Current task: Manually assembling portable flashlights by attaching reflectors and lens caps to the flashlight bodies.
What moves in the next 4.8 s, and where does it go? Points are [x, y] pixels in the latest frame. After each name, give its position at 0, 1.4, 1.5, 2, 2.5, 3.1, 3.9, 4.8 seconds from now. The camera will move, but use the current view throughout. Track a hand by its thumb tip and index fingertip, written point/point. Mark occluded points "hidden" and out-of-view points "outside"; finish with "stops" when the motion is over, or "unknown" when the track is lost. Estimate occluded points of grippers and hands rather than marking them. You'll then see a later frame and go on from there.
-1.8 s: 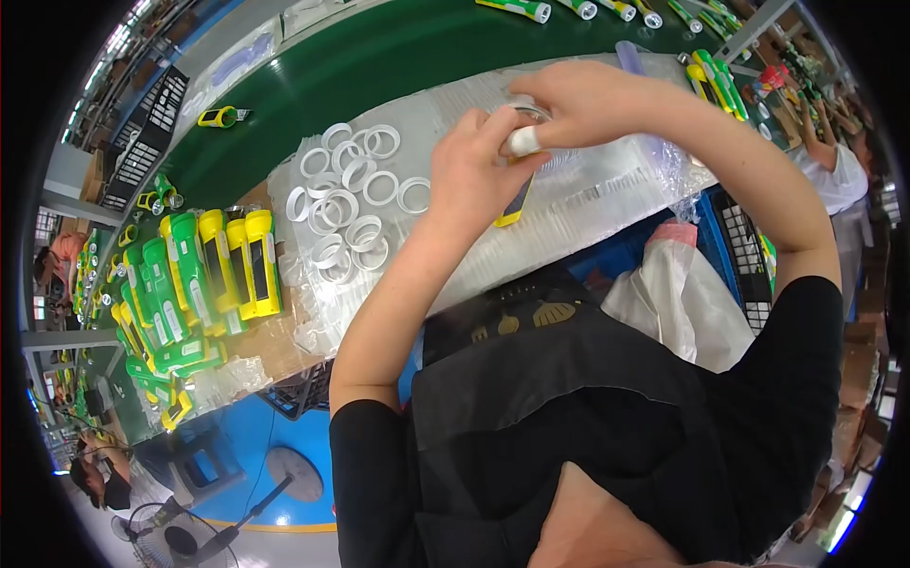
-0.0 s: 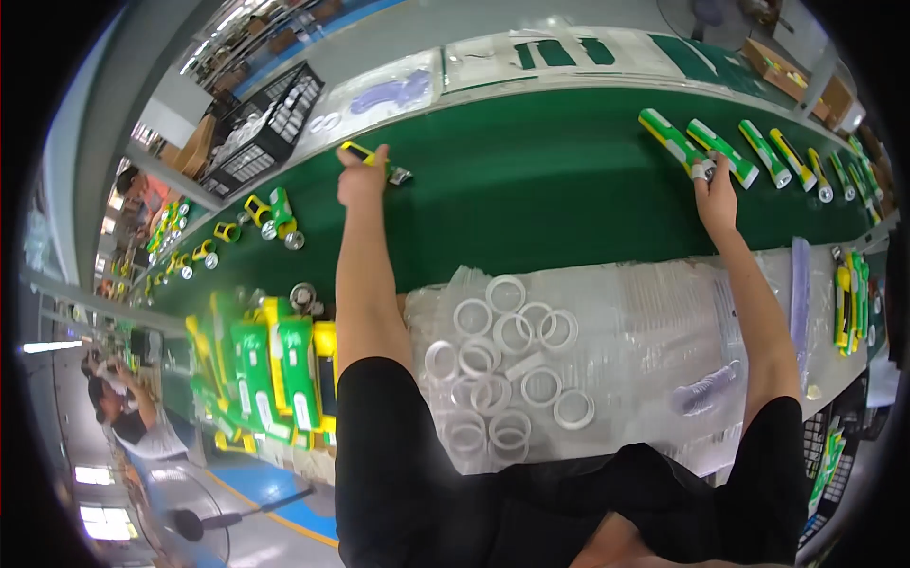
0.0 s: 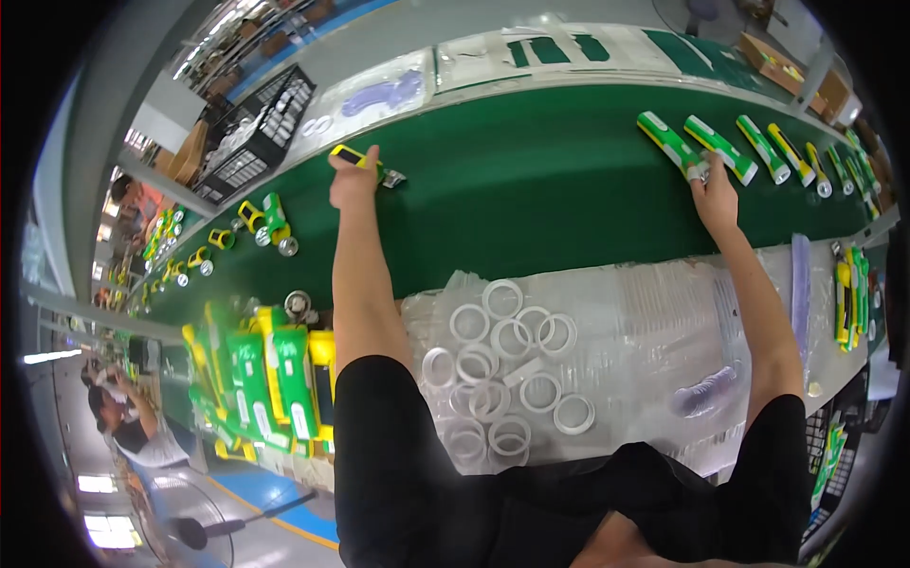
green and yellow flashlight: [671, 145] [752, 217] stops
green and yellow flashlight: [360, 160] [672, 550] [675, 547] [701, 518] [688, 537] [674, 544] [668, 515] [688, 518]
white plastic ring: [700, 173] [776, 255] stops
white plastic ring: hidden hidden hidden hidden hidden hidden [659, 457] [711, 444]
left hand: [378, 148]/[327, 155] [667, 487]/[681, 468] [676, 496]/[694, 472] [669, 395]/[686, 361] [671, 483]/[693, 460] [625, 447]/[639, 412] [641, 456]/[653, 433] [688, 449]/[701, 427]
right hand: [692, 170]/[706, 150] [637, 490]/[638, 444] [645, 478]/[643, 438] [709, 455]/[690, 429] [689, 480]/[667, 442] [678, 468]/[663, 418] [638, 431]/[644, 384] [713, 449]/[715, 425]

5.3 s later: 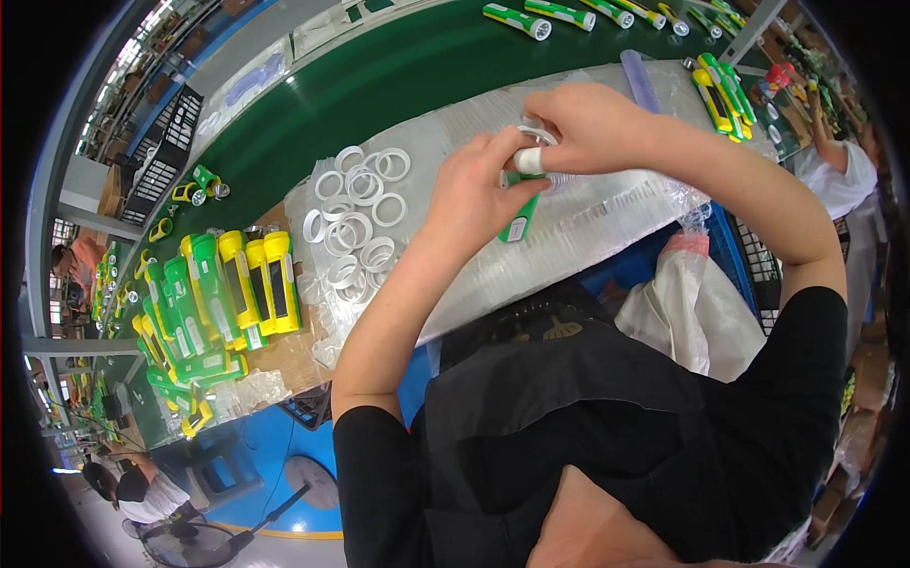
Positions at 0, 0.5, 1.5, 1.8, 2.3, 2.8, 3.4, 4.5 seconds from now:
green and yellow flashlight: [522, 200] [522, 196] [549, 232] [429, 111] [475, 30] [510, 26] stops
green and yellow flashlight: [212, 280] [212, 280] [212, 280] [212, 280] [204, 269] [485, 197] [565, 275] [568, 260]
white plastic ring: [535, 145] [533, 146] [612, 177] [477, 70] [501, 41] [535, 35] stops
left hand: [539, 184]/[529, 149] [547, 181]/[536, 146] [580, 242]/[572, 175] [402, 154]/[358, 108] [225, 276]/[197, 260] [467, 213]/[422, 171] [567, 240]/[569, 209] [537, 237]/[546, 198]
right hand: [532, 160]/[555, 133] [537, 164]/[548, 126] [573, 210]/[536, 151] [467, 67]/[456, 60] [489, 37]/[492, 17] [468, 173]/[464, 154] [534, 244]/[515, 226] [552, 225]/[525, 210]

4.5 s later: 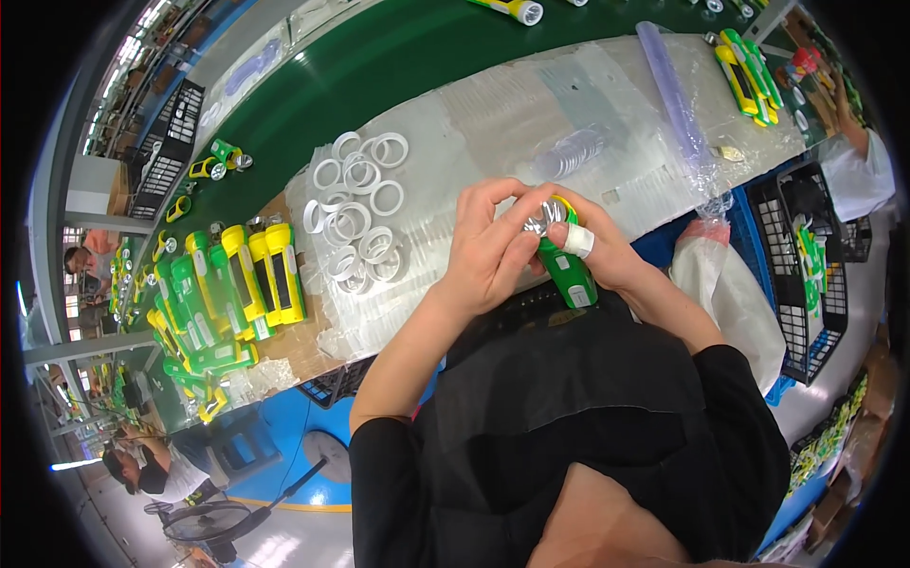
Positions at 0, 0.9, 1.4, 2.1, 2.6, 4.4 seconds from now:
green and yellow flashlight: [566, 260] [478, 184] [488, 190] [519, 187] [514, 188] [479, 116]
white plastic ring: hidden [397, 152] [449, 155] [531, 140] [532, 132] [529, 82]
left hand: [534, 233]/[544, 189] [428, 179]/[418, 172] [477, 196]/[459, 158] [548, 184]/[530, 143] [540, 168]/[529, 132] [510, 151]/[487, 82]
right hand: [549, 220]/[523, 201] [459, 174]/[451, 140] [469, 179]/[456, 130] [566, 150]/[533, 131] [529, 159]/[555, 115] [493, 70]/[485, 54]

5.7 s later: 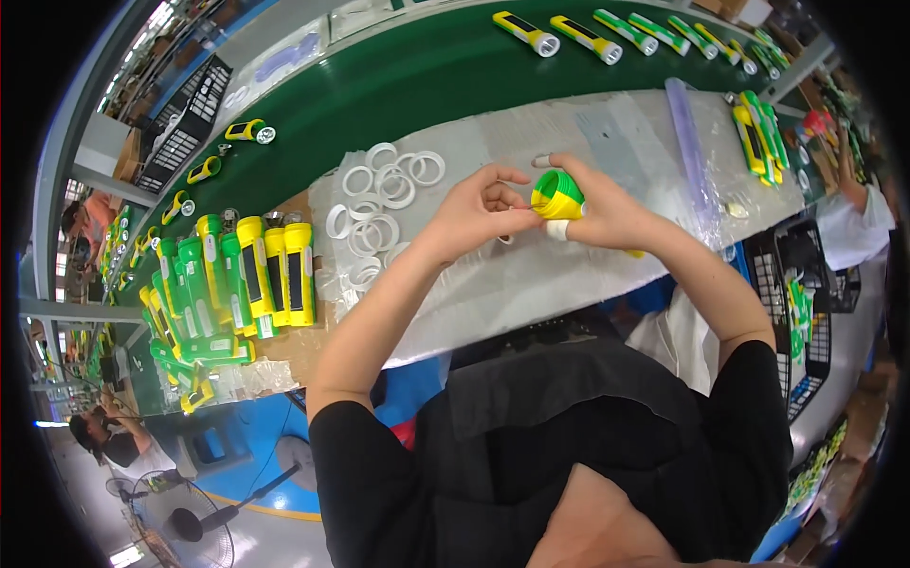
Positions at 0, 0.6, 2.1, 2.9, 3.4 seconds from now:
green and yellow flashlight: [576, 210] [588, 285] [550, 292] [527, 205] [543, 217]
white plastic ring: hidden hidden hidden [502, 157] [522, 175]
left hand: [536, 219]/[527, 184] [541, 224]/[545, 208] [530, 246]/[548, 218] [504, 189]/[495, 166] [528, 219]/[528, 175]
right hand: [550, 226]/[543, 162] [559, 264]/[554, 235] [533, 239]/[512, 218] [504, 184]/[491, 154] [545, 197]/[534, 133]

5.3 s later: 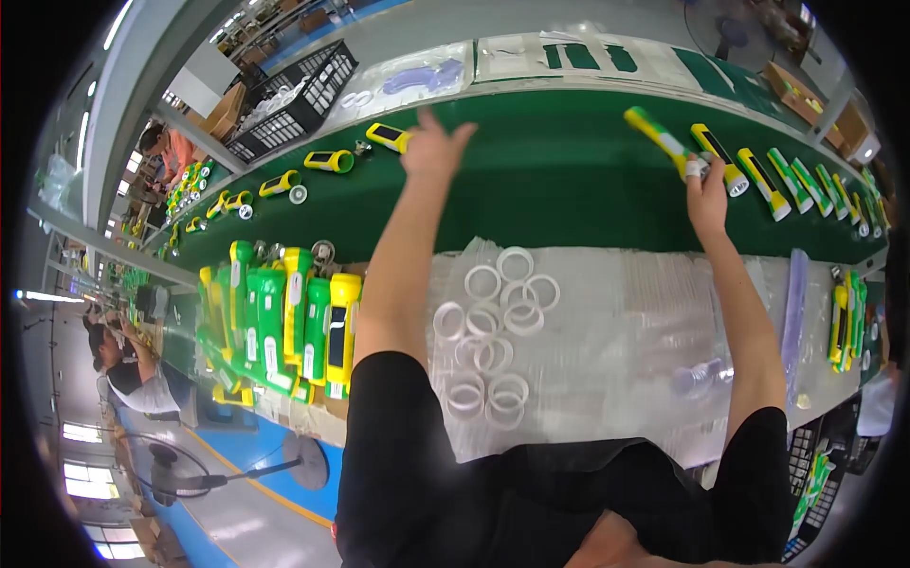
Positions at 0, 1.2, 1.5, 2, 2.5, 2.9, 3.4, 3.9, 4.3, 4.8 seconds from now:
green and yellow flashlight: [663, 141] [752, 248] stops
green and yellow flashlight: [391, 138] [669, 458] [649, 488] [691, 479] [660, 485] [623, 489] [648, 420] [648, 403] [647, 405] [670, 445]
white plastic ring: [698, 168] [758, 265] stops
white plastic ring: hidden hidden hidden hidden hidden hidden hidden [629, 355] [649, 370] [687, 388]
left hand: [476, 125]/[421, 113] [637, 404]/[645, 386] [659, 444]/[670, 429] [671, 375]/[679, 336] [652, 452]/[678, 421] [623, 446]/[650, 427] [500, 396]/[529, 368] [636, 389]/[626, 375] [646, 405]/[655, 378] [668, 421]/[690, 392]
right hand: [690, 158]/[703, 152] [640, 438]/[658, 390] [646, 444]/[638, 409] [710, 427]/[692, 401] [665, 451]/[652, 416] [630, 430]/[620, 391] [654, 384]/[634, 335] [642, 377]/[638, 325] [636, 384]/[638, 336] [690, 413]/[703, 376]

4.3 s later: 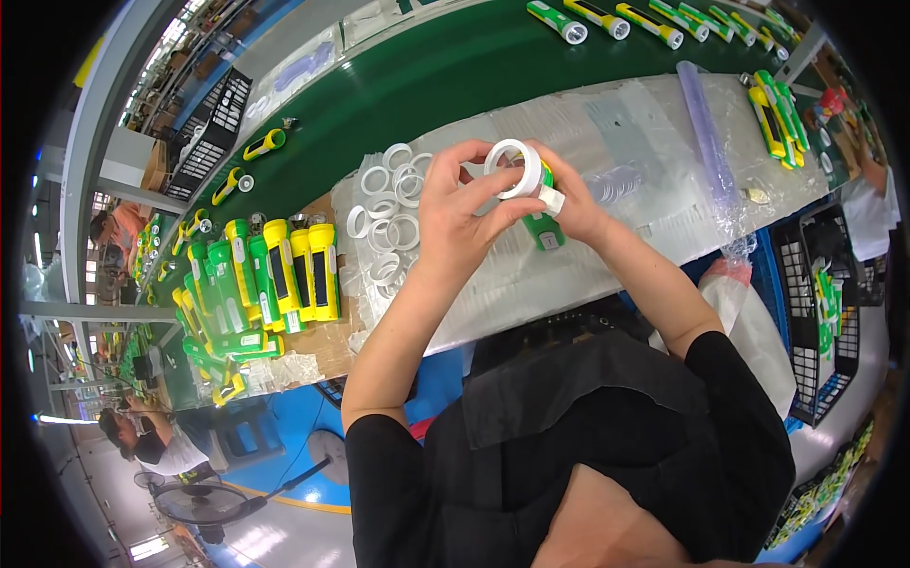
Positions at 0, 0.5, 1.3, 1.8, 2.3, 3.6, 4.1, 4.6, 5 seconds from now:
green and yellow flashlight: [540, 210] [556, 214] [572, 210] [566, 214] [563, 222] [562, 207] [581, 202] [563, 226] [559, 212]
white plastic ring: [512, 168] [561, 170] [590, 167] [580, 172] [560, 183] hidden [596, 183] [576, 161] [561, 145]
left hand: [532, 205]/[519, 171] [569, 216]/[565, 171] [591, 202]/[589, 171] [575, 200]/[580, 175] [569, 205]/[573, 173] [577, 183]/[573, 156] [588, 204]/[596, 186] [592, 194]/[582, 163] [585, 184]/[575, 150]
right hand: [518, 193]/[502, 154] [581, 195]/[568, 150] [602, 189]/[595, 151] [557, 190]/[571, 146] [555, 201]/[559, 155] [554, 172]/[548, 113] [575, 201]/[590, 163] [563, 188]/[574, 143] [548, 169]/[568, 123]

